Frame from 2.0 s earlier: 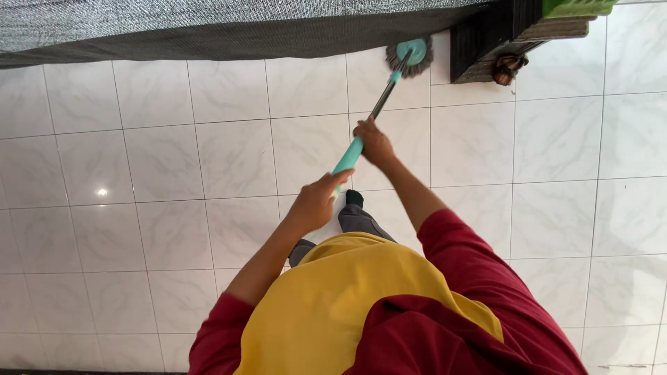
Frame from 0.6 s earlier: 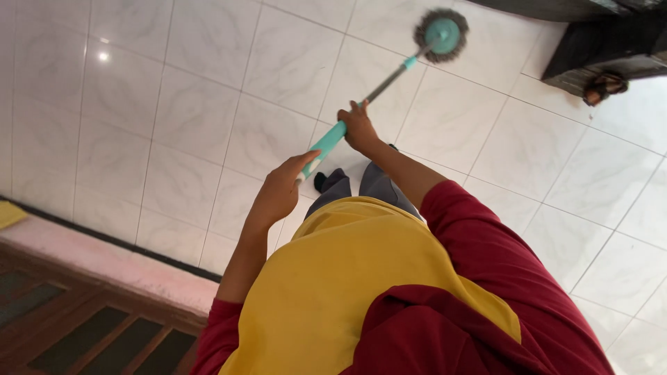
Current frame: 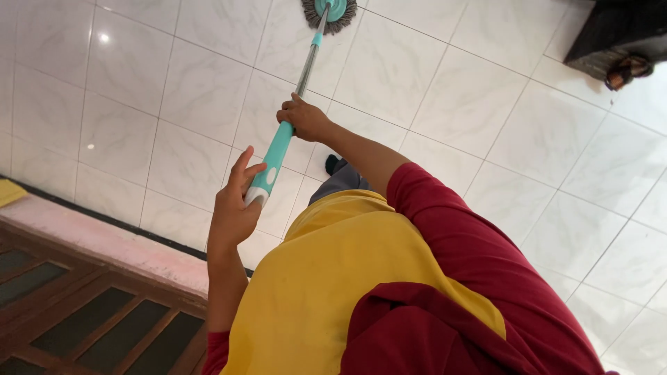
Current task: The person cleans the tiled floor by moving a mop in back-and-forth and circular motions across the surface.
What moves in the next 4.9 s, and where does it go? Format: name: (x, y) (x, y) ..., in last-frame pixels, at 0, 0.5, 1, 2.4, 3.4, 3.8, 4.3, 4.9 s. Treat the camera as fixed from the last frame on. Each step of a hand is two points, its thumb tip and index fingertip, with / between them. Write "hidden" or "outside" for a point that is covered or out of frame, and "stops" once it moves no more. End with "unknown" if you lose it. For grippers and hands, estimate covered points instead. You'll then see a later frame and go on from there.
teal spin mop with grey head: (300, 90) (452, 112) (498, 194) (410, 220) (312, 216) (378, 252) (477, 327) (487, 237)
left hand: (258, 197)/(249, 147) (383, 172)/(418, 130) (421, 197)/(459, 178) (331, 267)/(354, 243) (281, 332)/(274, 300) (298, 349)/(309, 306) (412, 345)/(451, 342) (413, 281)/(440, 272)
right hand: (292, 133)/(283, 123) (413, 133)/(416, 121) (447, 183)/(452, 177) (382, 213)/(382, 205) (301, 219)/(295, 217) (342, 245)/(340, 236) (430, 292)/(437, 285) (435, 216)/(437, 212)

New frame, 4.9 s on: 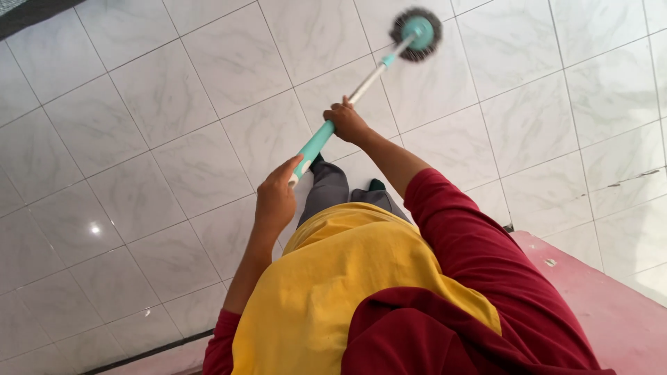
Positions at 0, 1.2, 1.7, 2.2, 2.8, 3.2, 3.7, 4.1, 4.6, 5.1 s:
teal spin mop with grey head: (354, 98) (462, 165) (486, 174) (395, 129) (359, 218) (417, 244) (367, 190) (387, 209) (460, 173) (539, 115)
left hand: (289, 183)/(298, 155) (384, 169)/(412, 156) (413, 179)/(436, 172) (335, 208)/(345, 193) (250, 260)/(276, 234) (337, 246)/(361, 247) (282, 261)/(304, 254) (311, 271)/(334, 265) (410, 225)/(439, 226) (493, 164)/(511, 169)
right hand: (332, 126)/(327, 121) (419, 166)/(422, 158) (446, 168)/(443, 161) (367, 146)/(362, 141) (326, 216)/(328, 205) (383, 227)/(386, 221) (336, 189)/(335, 184) (346, 216)/(353, 200) (414, 172)/(422, 163) (493, 130)/(499, 119)

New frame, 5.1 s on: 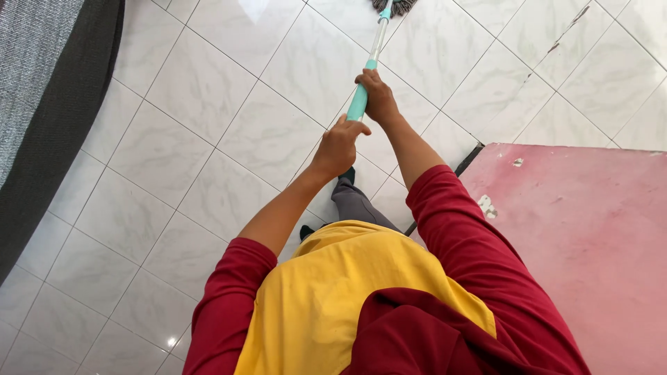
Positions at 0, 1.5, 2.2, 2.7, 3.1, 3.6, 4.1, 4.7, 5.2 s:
teal spin mop with grey head: (372, 63) (311, 89) (352, 44) (414, 141) (371, 160) (356, 148) (426, 81) (380, 190) (330, 183)
left hand: (348, 135)/(365, 130) (274, 183)/(294, 164) (332, 130)/(350, 127) (348, 176)/(367, 177) (301, 210)/(317, 211) (305, 228)/(328, 225) (381, 147)/(401, 150) (289, 228)/(324, 219) (245, 236)/(264, 232)
right hand: (362, 92)/(358, 81) (293, 142)/(285, 128) (339, 95)/(334, 84) (380, 159)/(387, 144) (338, 173)/(339, 161) (327, 172)/(329, 161) (395, 116)/(394, 103) (332, 198)/(342, 185) (294, 188)/(296, 176)

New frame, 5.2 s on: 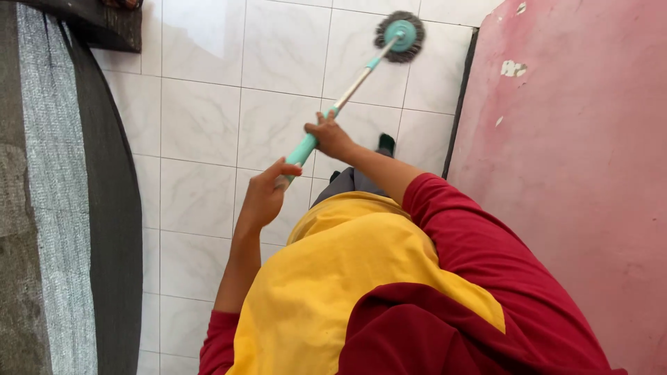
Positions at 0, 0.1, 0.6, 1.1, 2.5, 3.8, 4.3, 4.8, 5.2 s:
teal spin mop with grey head: (338, 106) (316, 111) (337, 118) (409, 172) (282, 249) (268, 274) (192, 288) (232, 284) (322, 329)
left hand: (282, 180)/(296, 166) (270, 198)/(285, 185) (329, 208)/(350, 196) (357, 241)/(376, 224) (285, 344)/(297, 341) (248, 372)/(256, 368) (201, 365)/(185, 348) (269, 273)/(268, 261) (359, 323)/(358, 320)
right hand: (312, 143)/(308, 129) (297, 153)/(290, 140) (328, 150)/(324, 144) (378, 185)/(377, 177) (292, 258)/(282, 252) (275, 273)/(265, 267) (207, 326)/(197, 322) (244, 354)/(245, 347) outside

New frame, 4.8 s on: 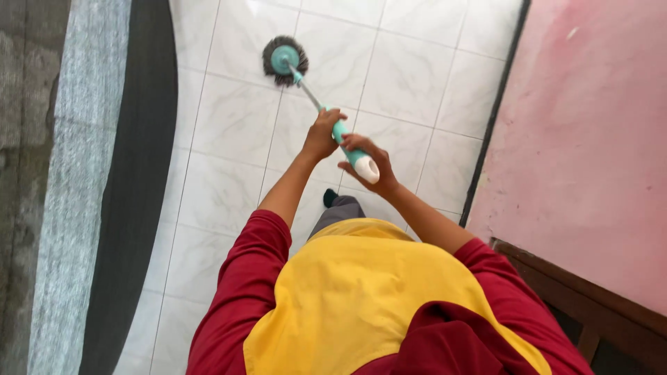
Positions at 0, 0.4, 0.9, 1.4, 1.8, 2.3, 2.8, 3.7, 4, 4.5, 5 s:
teal spin mop with grey head: (321, 108) (415, 166) (490, 211) (492, 152) (514, 226) (515, 260) (414, 245) (333, 287) (408, 335) outside (492, 299)
left hand: (343, 135)/(345, 117) (437, 193)/(438, 187) (485, 240)/(500, 236) (478, 177)/(485, 174) (498, 254)/(513, 255) (495, 275)/(510, 275) (414, 248)/(424, 245) (349, 280)/(355, 273) (410, 329)/(421, 326) (455, 374)/(465, 371) (450, 301)/(473, 280)
right hand: (338, 165)/(348, 144) (456, 243)/(470, 224) (526, 307)/(533, 302) (509, 226)/(521, 221) (553, 326)/(562, 322) (550, 372)/(560, 368) (459, 346)/(463, 340) outside outside outside (472, 354)/(478, 353)

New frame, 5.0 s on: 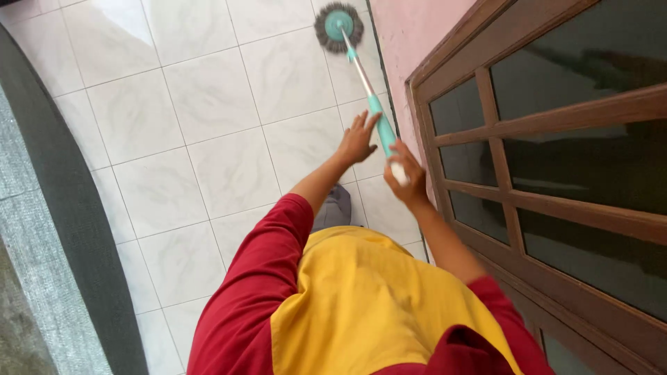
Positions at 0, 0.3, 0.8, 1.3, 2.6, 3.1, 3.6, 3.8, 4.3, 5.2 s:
teal spin mop with grey head: (372, 98) (369, 44) (423, 159) (400, 200) (204, 344) (307, 304) (404, 298) (385, 295) (255, 318) (262, 262)
left hand: (375, 148)/(379, 112) (358, 127)/(361, 89) (435, 193)/(450, 178) (418, 215)/(422, 210) (240, 311)/(228, 305) (334, 278)/(329, 269) (416, 285)/(418, 279) (394, 281)/(395, 276) (278, 292)/(276, 288) (288, 246)/(277, 231)
right hand: (389, 166)/(391, 160) (385, 114)/(387, 106) (484, 263)/(489, 252) (456, 309)/(461, 300) outside outside outside outside outside (301, 360)/(296, 358)

